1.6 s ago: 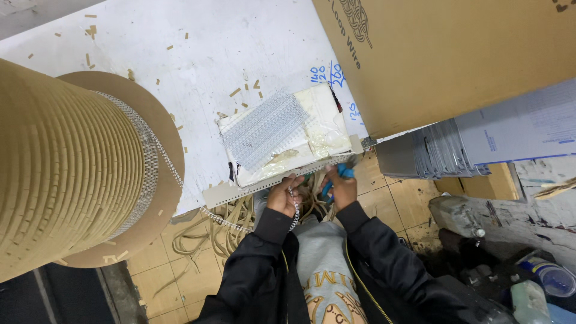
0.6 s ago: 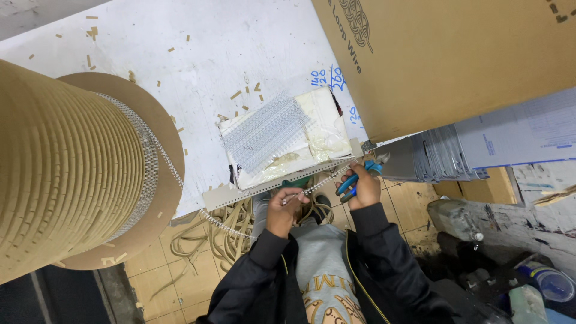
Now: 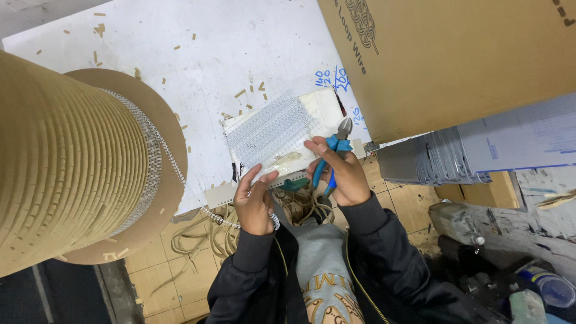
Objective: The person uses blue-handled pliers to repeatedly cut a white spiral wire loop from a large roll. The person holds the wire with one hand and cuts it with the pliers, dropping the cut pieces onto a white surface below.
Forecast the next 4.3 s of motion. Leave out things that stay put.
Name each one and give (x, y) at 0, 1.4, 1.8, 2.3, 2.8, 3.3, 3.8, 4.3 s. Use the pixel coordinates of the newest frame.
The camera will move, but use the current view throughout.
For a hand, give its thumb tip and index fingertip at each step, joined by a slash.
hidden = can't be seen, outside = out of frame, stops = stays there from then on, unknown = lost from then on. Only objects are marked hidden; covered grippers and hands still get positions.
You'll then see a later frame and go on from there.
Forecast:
blue-handled cutting pliers: (334, 153) (360, 171) (360, 172) (305, 194) (301, 194) (331, 190) (357, 174) (370, 176)
long white spiral wire strand: (225, 222) (228, 209) (230, 209) (232, 209) (233, 209) (232, 218) (199, 219) (199, 219)
left hand: (264, 178)/(260, 165) (287, 193)/(288, 201) (290, 181)/(293, 199) (289, 178)/(291, 200) (296, 178)/(290, 196) (295, 186)/(298, 191) (296, 181)/(299, 179) (289, 192)/(290, 189)
right hand: (319, 144)/(313, 137) (344, 160)/(350, 161) (346, 162)/(353, 165) (301, 202)/(307, 186) (294, 196)/(300, 202) (319, 189)/(320, 195) (349, 159)/(348, 165) (356, 166)/(357, 165)

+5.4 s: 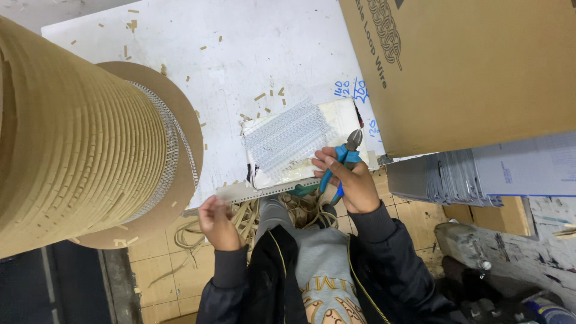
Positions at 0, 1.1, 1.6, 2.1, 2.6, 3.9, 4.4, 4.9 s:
blue-handled cutting pliers: (343, 162) (344, 166) (380, 187) (365, 170) (364, 203) (373, 184) (322, 194) (325, 201)
long white spiral wire strand: (195, 184) hidden (186, 207) outside (238, 242) (220, 205) (222, 208) (224, 208)
right hand: (326, 158)/(324, 149) (330, 164)/(322, 158) (365, 179)/(356, 179) (349, 166)/(352, 172) (347, 195)/(348, 195) (365, 171)/(364, 176) (322, 204)/(323, 186) (315, 205)/(324, 212)

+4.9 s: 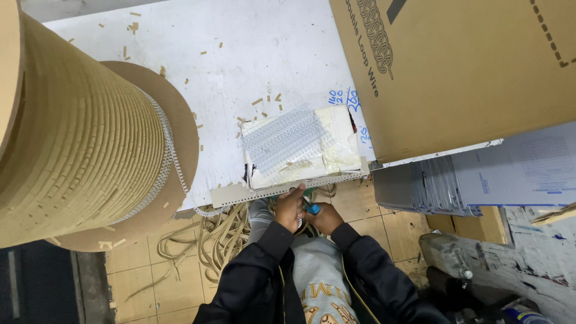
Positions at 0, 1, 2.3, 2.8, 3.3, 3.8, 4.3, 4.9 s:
blue-handled cutting pliers: (311, 208) (351, 178) (361, 187) (363, 190) (336, 199) (306, 201) (340, 197) (362, 194)
short white spiral wire piece: (333, 181) (289, 149) hidden hidden hidden hidden hidden hidden
short white spiral wire piece: hidden hidden hidden hidden hidden hidden (333, 182) (331, 193)
left hand: (303, 186)/(299, 200) (278, 189)/(276, 175) (302, 207)/(306, 213) (291, 193)/(294, 205) (296, 193)/(302, 199) (295, 189)/(299, 196) (303, 188)/(300, 195) (302, 205)/(304, 201)
right hand: (302, 212)/(311, 219) (337, 168)/(330, 165) (351, 175)/(354, 180) (352, 178)/(357, 179) (328, 192)/(327, 200) (302, 204)/(305, 207) (328, 193)/(328, 201) (350, 184)/(351, 187)

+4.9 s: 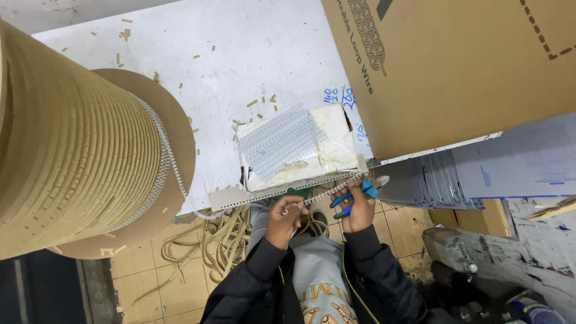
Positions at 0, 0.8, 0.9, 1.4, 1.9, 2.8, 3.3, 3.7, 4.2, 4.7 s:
blue-handled cutting pliers: (361, 192) (331, 162) (331, 163) (334, 197) (365, 183) (307, 200) (330, 199) (360, 192) (341, 159) (326, 188)
short white spiral wire piece: (329, 192) (285, 147) (285, 147) hidden hidden hidden hidden hidden hidden hidden
short white spiral wire piece: hidden hidden hidden hidden hidden hidden (330, 182) (334, 187) (291, 149) hidden
left hand: (301, 205)/(302, 200) (265, 184)/(265, 170) (265, 186)/(269, 174) (310, 195)/(313, 214) (292, 197)/(292, 213) (293, 192)/(300, 196) (302, 189)/(299, 196) (304, 198)/(307, 197) (268, 173)/(268, 167) (293, 185)/(309, 186)
right hand: (349, 182)/(350, 185) (318, 155)/(314, 149) (318, 157)/(314, 152) (320, 193)/(319, 196) (354, 172)/(359, 175) (307, 207)/(308, 192) (315, 196)/(318, 205) (351, 182)/(352, 186) (326, 154)/(319, 147) (305, 203)/(305, 194)

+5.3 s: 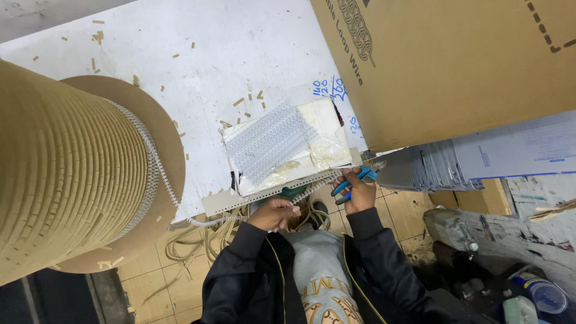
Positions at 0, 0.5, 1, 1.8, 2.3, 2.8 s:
blue-handled cutting pliers: (358, 179) (357, 181) (303, 200) (351, 181) (359, 184) (327, 161)
short white spiral wire piece: hidden hidden hidden (324, 178) (322, 186) (275, 152)
left hand: (297, 210)/(297, 215) (287, 190)/(292, 202) (290, 193)/(294, 191) (300, 187)/(301, 187) (290, 199)/(292, 193) (252, 181)/(253, 167)
right hand: (344, 167)/(351, 169) (343, 169)/(350, 173) (302, 207)/(305, 191) (340, 171)/(341, 175) (344, 174)/(347, 176) (309, 160)/(304, 158)

